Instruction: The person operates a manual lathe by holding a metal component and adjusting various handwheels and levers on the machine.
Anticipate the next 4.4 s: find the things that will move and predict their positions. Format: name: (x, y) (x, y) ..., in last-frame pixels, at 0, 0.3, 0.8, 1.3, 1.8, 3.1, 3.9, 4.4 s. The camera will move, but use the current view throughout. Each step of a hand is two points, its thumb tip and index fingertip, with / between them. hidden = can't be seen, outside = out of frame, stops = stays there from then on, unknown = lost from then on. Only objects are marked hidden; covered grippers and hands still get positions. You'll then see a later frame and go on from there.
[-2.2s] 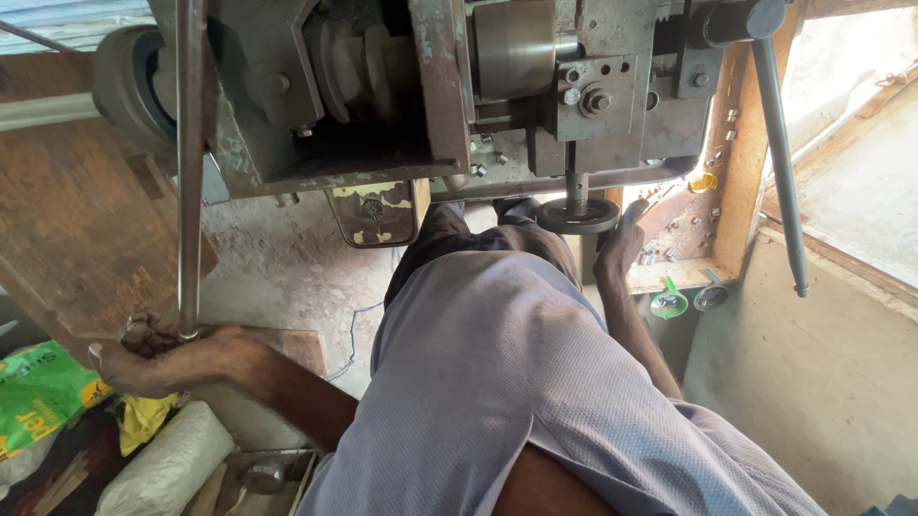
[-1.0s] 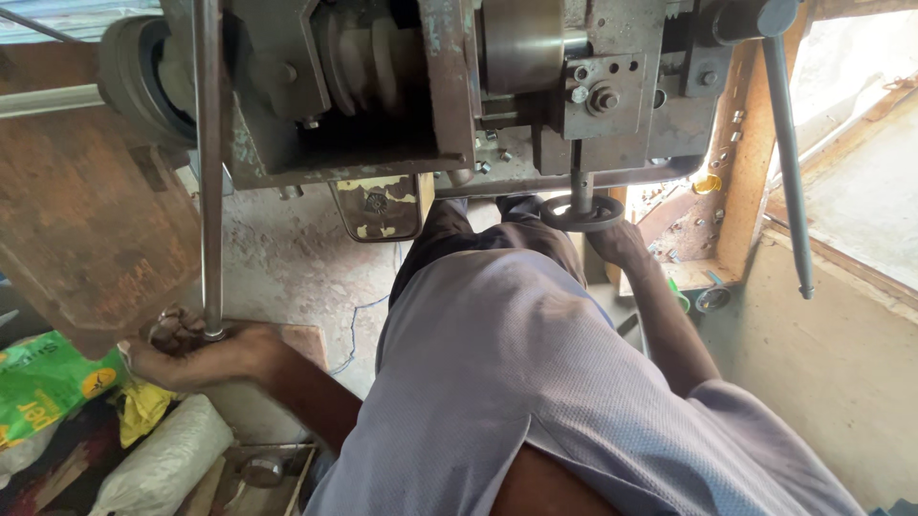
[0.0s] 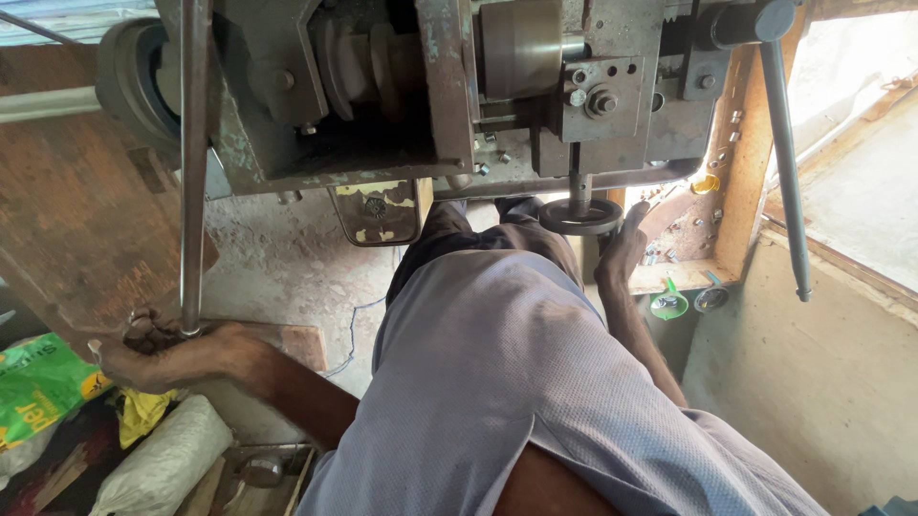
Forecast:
left hand: (103, 350)/(114, 330) (104, 348)/(110, 325) (102, 341)/(110, 315) (119, 348)/(134, 327) (100, 347)/(108, 324) (103, 345)/(112, 316) (106, 358)/(135, 339) (103, 359)/(116, 335)
right hand: (649, 206)/(603, 227) (652, 208)/(607, 234) (552, 225)/(545, 219) (556, 220)/(556, 218) (589, 233)/(579, 230) (568, 223)/(564, 223) (561, 216)/(559, 213) (553, 238)/(547, 225)

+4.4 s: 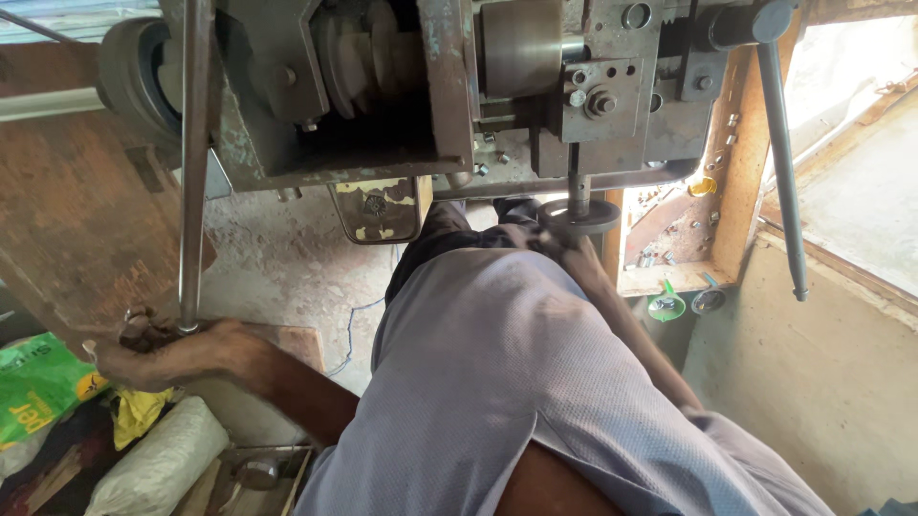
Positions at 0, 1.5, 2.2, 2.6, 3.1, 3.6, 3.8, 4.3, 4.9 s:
right hand: (553, 238)/(547, 225) (584, 245)/(567, 249) (590, 231)/(576, 231) (624, 208)/(591, 217) (645, 202)/(598, 228) (549, 223)/(545, 229) (595, 229)/(585, 236) (562, 221)/(556, 215) (563, 231)/(554, 233)

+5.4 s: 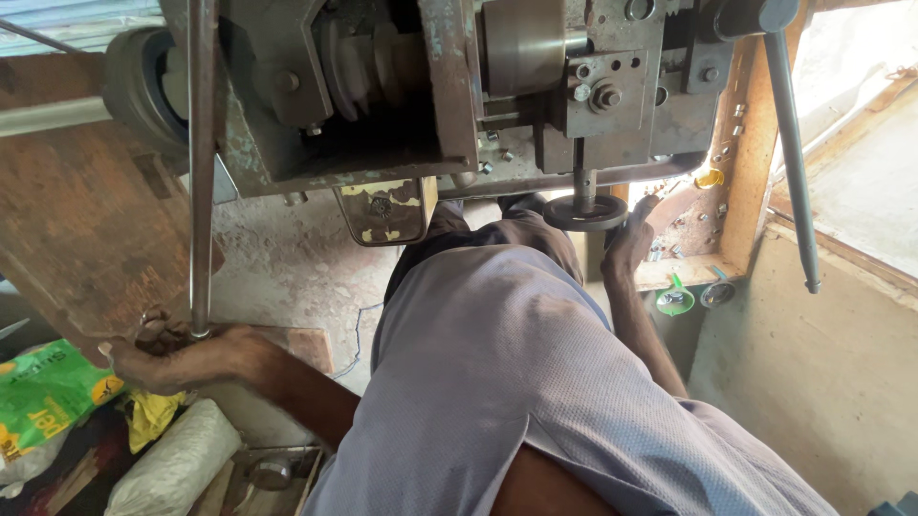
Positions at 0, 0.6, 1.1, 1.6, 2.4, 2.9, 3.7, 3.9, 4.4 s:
left hand: (113, 353)/(123, 331) (115, 350)/(124, 327) (120, 351)/(131, 329) (109, 348)/(112, 327) (108, 345)/(120, 323) (115, 343)/(124, 319) (130, 351)/(142, 326) (108, 350)/(117, 327) (111, 343)/(123, 325)
right hand: (658, 201)/(615, 233) (562, 221)/(562, 215) (555, 231)/(552, 223) (586, 231)/(573, 232) (653, 199)/(604, 221) (610, 210)/(590, 233) (583, 219)/(573, 214) (558, 239)/(551, 228) (587, 223)/(571, 233)

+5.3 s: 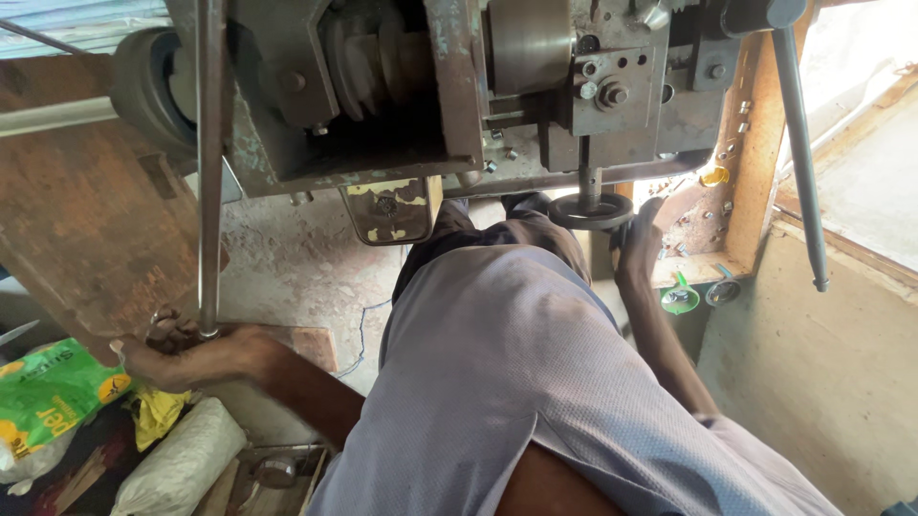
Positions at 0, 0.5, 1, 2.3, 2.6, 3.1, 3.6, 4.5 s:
left hand: (123, 346)/(148, 334) (127, 344)/(149, 328) (125, 352)/(137, 331) (127, 345)/(139, 327) (124, 346)/(140, 323) (133, 346)/(156, 333) (121, 345)/(126, 324) (124, 344)/(137, 323)
right hand: (650, 202)/(611, 227) (599, 246)/(588, 244) (557, 225)/(554, 217) (666, 200)/(622, 232) (559, 226)/(557, 236) (559, 220)/(555, 217) (595, 230)/(589, 228) (662, 199)/(614, 225)

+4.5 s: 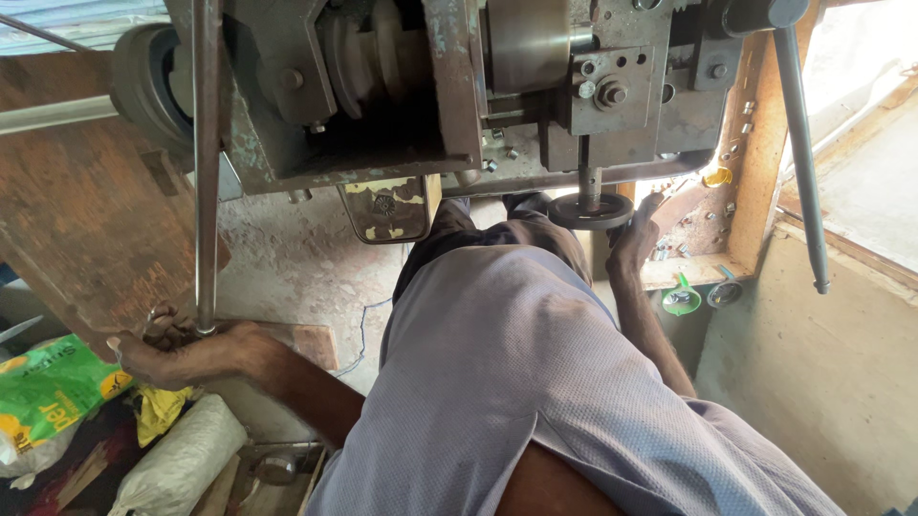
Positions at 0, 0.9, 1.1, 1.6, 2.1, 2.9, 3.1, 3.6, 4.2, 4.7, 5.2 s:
long shiny steel lever: (205, 166) (210, 168) (215, 173) (213, 171) (210, 170) (210, 171) (209, 172) (222, 176) (206, 167) stops
left hand: (123, 346)/(136, 324) (124, 343)/(144, 326) (135, 350)/(156, 329) (126, 345)/(126, 318) (123, 345)/(130, 326) (121, 348)/(145, 334) (120, 349)/(135, 328) (157, 348)/(160, 339) (118, 346)/(130, 327) stops
right hand: (662, 198)/(614, 224) (599, 233)/(586, 239) (560, 217)/(562, 216) (605, 228)/(592, 228) (649, 198)/(608, 202) (584, 216)/(569, 229) (584, 213)/(576, 216) (588, 216)/(579, 207) (569, 224)/(561, 230) (661, 197)/(612, 221) (638, 204)/(607, 225)

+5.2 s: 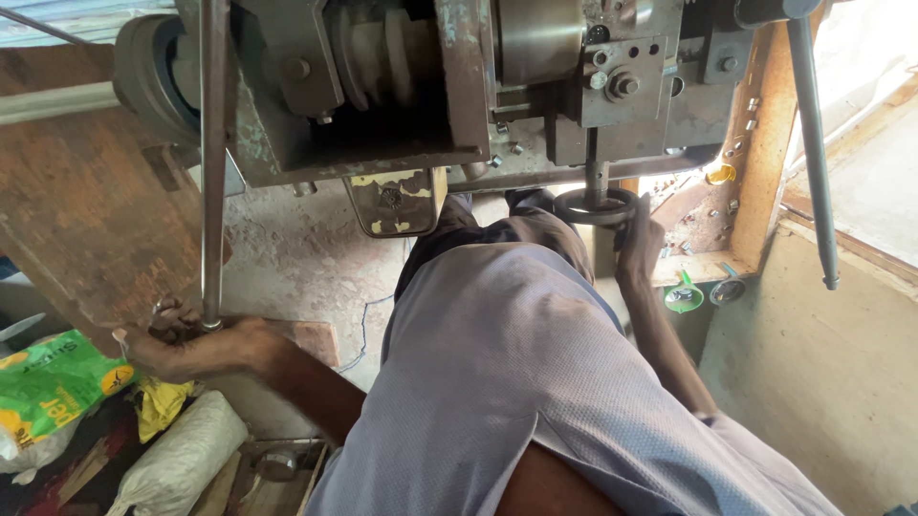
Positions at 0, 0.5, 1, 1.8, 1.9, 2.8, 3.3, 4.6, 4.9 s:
left hand: (128, 342)/(133, 316) (125, 340)/(125, 316) (124, 346)/(140, 322) (127, 341)/(138, 321) (127, 339)/(141, 321) (127, 340)/(139, 320) (138, 349)/(149, 326) (125, 340)/(129, 319) (130, 340)/(138, 318)
right hand: (645, 199)/(612, 220) (599, 235)/(586, 238) (563, 222)/(554, 222) (668, 193)/(619, 220) (670, 192)/(625, 224) (612, 215)/(601, 226) (578, 214)/(572, 205) (670, 193)/(623, 228) (625, 208)/(599, 225)

